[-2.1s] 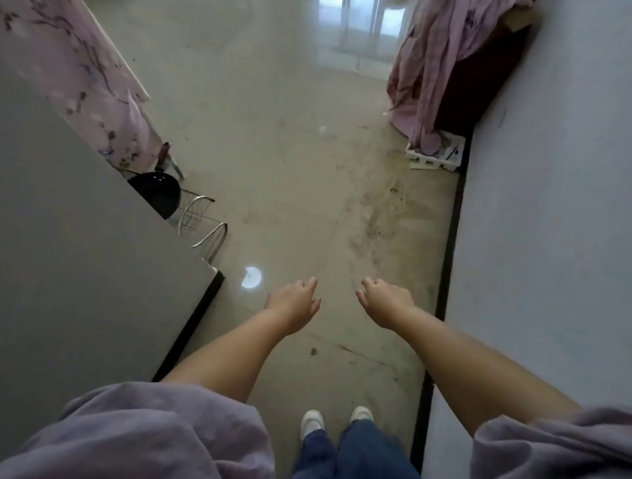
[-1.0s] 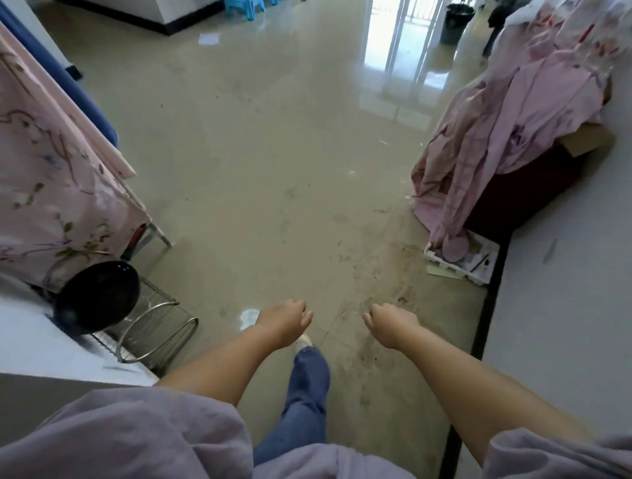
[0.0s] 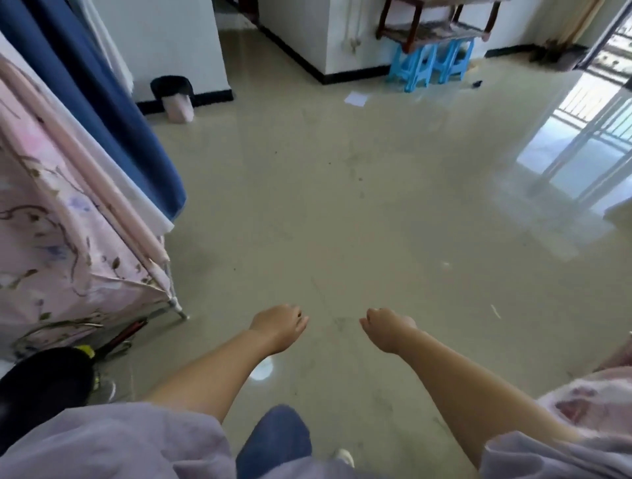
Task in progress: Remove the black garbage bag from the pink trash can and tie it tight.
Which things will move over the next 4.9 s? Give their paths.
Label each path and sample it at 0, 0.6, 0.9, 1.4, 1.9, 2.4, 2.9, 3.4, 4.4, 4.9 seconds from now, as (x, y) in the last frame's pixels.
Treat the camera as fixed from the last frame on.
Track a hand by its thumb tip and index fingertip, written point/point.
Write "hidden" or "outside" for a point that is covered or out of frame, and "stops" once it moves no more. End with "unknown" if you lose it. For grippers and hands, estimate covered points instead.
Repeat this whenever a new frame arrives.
left hand: (304, 313)/(294, 322) (249, 177)/(244, 189) (238, 137)/(234, 148) (223, 88)/(220, 100) (187, 52)/(183, 62) (179, 35)/(176, 43) (163, 43)/(162, 51) (173, 87)/(173, 93) (168, 93)/(175, 98) (165, 88)/(163, 90)
right hand: (369, 319)/(366, 318) (291, 166)/(294, 172) (277, 126)/(283, 133) (250, 79)/(255, 86) (214, 52)/(219, 59) (204, 33)/(210, 40) (188, 39)/(193, 45) (189, 81)/(192, 86) (195, 84)/(193, 87) (197, 80)/(195, 78)

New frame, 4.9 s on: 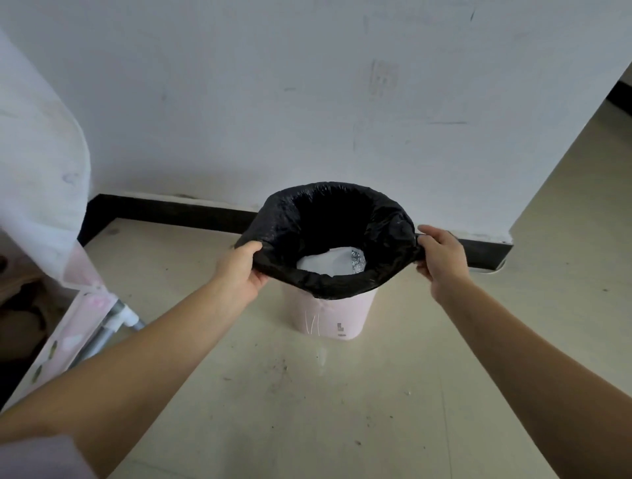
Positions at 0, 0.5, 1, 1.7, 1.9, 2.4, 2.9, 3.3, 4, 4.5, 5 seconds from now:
black garbage bag: (329, 239) (333, 241) (330, 239) (330, 255) (338, 259) (330, 258) (328, 272) (352, 293) (345, 286) (345, 275) (343, 254)
pink trash can: (330, 306) (330, 306) (330, 306) (321, 311) (326, 317) (326, 314) (341, 318) (342, 321) (342, 280) (344, 281) (343, 292)
left hand: (264, 245)/(261, 241) (295, 227)/(304, 216) (292, 218)/(299, 207) (262, 197)/(265, 193) (302, 232)/(316, 224) (319, 249)/(328, 246) (288, 234)/(305, 220) (343, 262)/(348, 255) (339, 251)/(342, 260) (335, 253)/(355, 246) (293, 278)/(294, 283)
right hand: (419, 241)/(413, 230) (352, 219)/(343, 211) (345, 233)/(336, 237) (356, 230)/(385, 260) (349, 222)/(346, 239) (341, 242)/(354, 249) (364, 249)/(364, 259) (335, 224)/(328, 239) (359, 281)/(343, 279) (338, 276)/(339, 241) (362, 208)/(352, 200)

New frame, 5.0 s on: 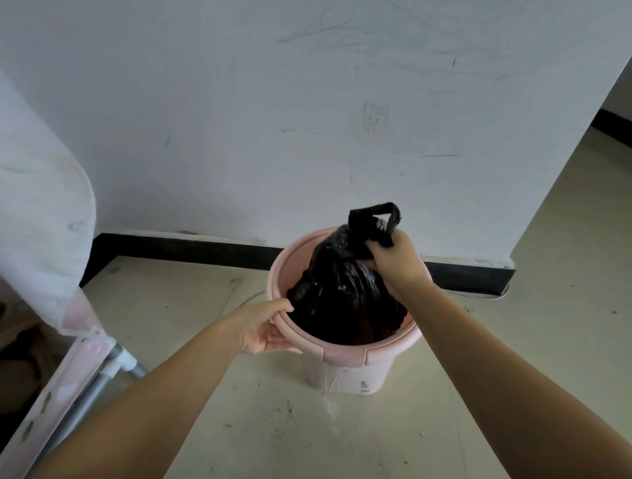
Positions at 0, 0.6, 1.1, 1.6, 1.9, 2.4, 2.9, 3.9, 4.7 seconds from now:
black garbage bag: (346, 288) (426, 237) (410, 385) (389, 368) (395, 358) (382, 365) (365, 369) (362, 379) (371, 399)
pink trash can: (348, 331) (297, 277) stops
left hand: (296, 315)/(297, 319) (287, 277)/(284, 288) (355, 306)/(350, 308) (353, 304)/(352, 317) (334, 277)/(338, 287) (332, 309)/(361, 305) (329, 239)/(347, 241) (395, 324)/(396, 290) (372, 294)/(378, 310)
right hand: (363, 242)/(353, 235) (452, 175)/(437, 161) (402, 319)/(395, 316) (422, 293)/(417, 303) (424, 249)/(420, 256) (418, 226)/(407, 232) (382, 258)/(373, 258) (373, 261)/(376, 305) (375, 300)/(374, 290)

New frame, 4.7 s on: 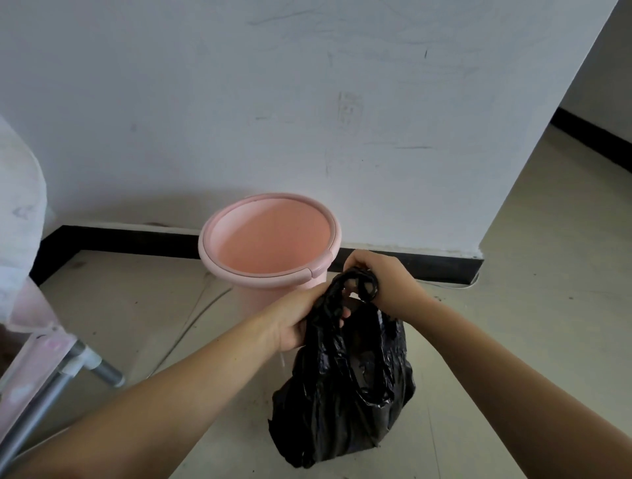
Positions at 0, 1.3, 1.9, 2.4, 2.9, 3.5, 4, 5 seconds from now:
black garbage bag: (343, 385) (347, 396) (346, 384) (340, 388) (337, 392) (331, 394) (335, 397) (347, 341)
left hand: (345, 282)/(350, 297) (257, 368)/(244, 369) (340, 299)/(342, 304) (327, 325)/(330, 330) (327, 330)/(327, 333) (343, 301)/(341, 252) (346, 302)/(346, 311) (346, 316)/(319, 326)
right hand: (348, 288)/(346, 278) (463, 337)/(455, 346) (394, 259)/(384, 260) (359, 279)/(357, 282) (352, 283)/(351, 290) (329, 294)/(327, 312) (343, 299)/(336, 308) (367, 310)/(372, 320)

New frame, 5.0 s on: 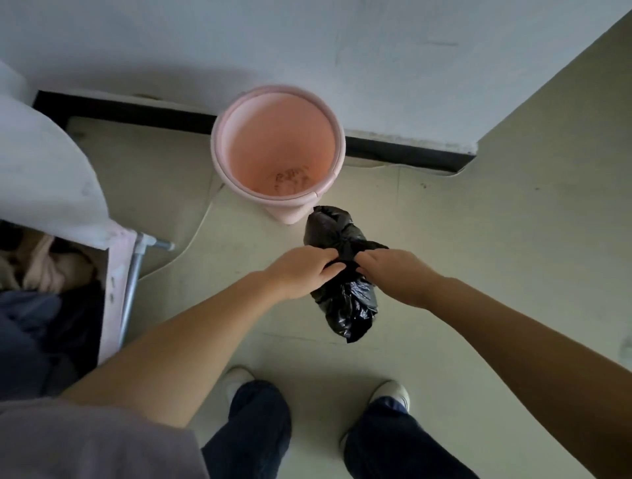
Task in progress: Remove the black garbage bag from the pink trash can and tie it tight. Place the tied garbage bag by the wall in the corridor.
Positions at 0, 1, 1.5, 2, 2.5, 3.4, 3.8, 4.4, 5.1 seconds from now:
black garbage bag: (342, 278) (246, 358) outside outside outside hidden hidden hidden hidden

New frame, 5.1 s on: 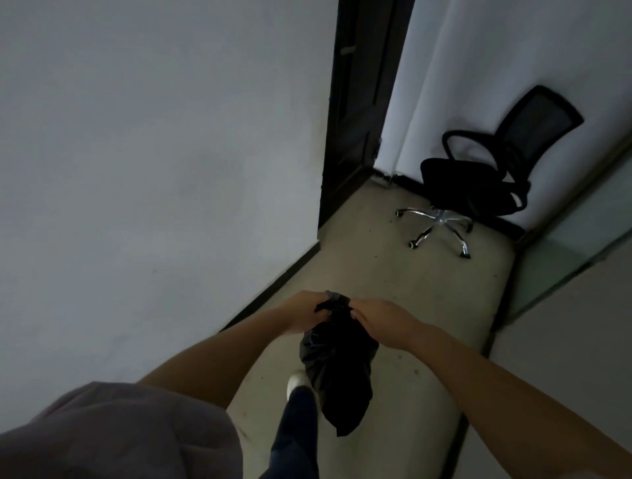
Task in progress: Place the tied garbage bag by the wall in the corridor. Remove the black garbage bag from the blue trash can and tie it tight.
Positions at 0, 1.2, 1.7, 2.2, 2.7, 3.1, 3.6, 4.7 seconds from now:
black garbage bag: (340, 363) (303, 306) (304, 312) (304, 312) (304, 312) (304, 312) hidden hidden
left hand: (327, 308)/(326, 313) (265, 227)/(260, 233) (265, 232)/(263, 235) (269, 229)/(269, 235) (241, 282)/(242, 289) (257, 394)/(255, 404) outside unknown
right hand: (353, 309)/(355, 313) (296, 270)/(300, 275) (301, 263)/(297, 260) (280, 226)/(268, 225) (266, 245)/(256, 252) (262, 335)/(248, 347) outside unknown

